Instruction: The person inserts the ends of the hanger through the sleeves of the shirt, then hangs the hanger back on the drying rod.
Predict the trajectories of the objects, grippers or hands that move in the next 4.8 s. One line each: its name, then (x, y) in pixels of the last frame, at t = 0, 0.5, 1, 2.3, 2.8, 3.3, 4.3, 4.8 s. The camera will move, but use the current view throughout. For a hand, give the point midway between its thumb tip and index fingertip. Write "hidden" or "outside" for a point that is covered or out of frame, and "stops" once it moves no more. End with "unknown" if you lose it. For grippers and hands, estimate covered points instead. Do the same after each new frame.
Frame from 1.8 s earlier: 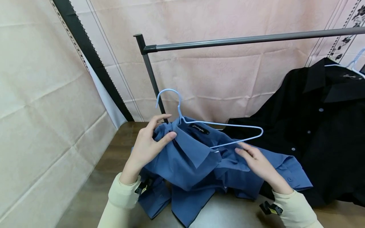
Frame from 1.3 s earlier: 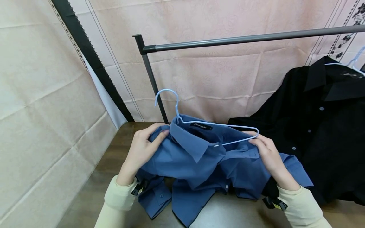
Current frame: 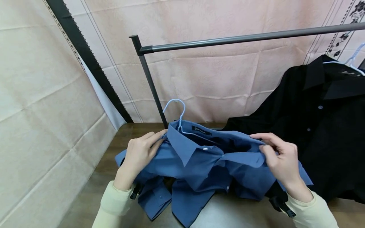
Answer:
blue button-up shirt: (209, 170) (202, 170) (205, 173) (208, 181) (210, 180) (209, 174) stops
light blue hanger: (181, 130) (177, 124) (182, 129) (200, 140) (205, 143) (220, 134) (226, 133) (210, 127)
left hand: (164, 136) (162, 131) (165, 136) (181, 144) (188, 147) (170, 138) (157, 151) (143, 149)
right hand: (256, 140) (230, 150) (239, 140) (228, 157) (229, 157) (243, 153) (260, 143) (267, 147)

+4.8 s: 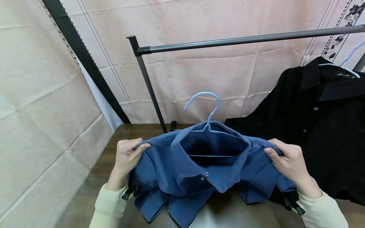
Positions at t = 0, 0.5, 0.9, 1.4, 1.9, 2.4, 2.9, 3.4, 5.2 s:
blue button-up shirt: (206, 176) (207, 176) (209, 172) (208, 172) (210, 175) (205, 165) (204, 164) (206, 165) (204, 99)
light blue hanger: (208, 128) (209, 131) (204, 119) (200, 119) (207, 128) (192, 112) (196, 108) (199, 109) (257, 7)
left hand: (141, 150) (141, 151) (147, 145) (140, 148) (139, 152) (136, 144) (130, 139) (132, 138) (160, 132)
right hand: (264, 148) (262, 155) (272, 142) (279, 137) (272, 124) (266, 131) (269, 137) (268, 139) (302, 93)

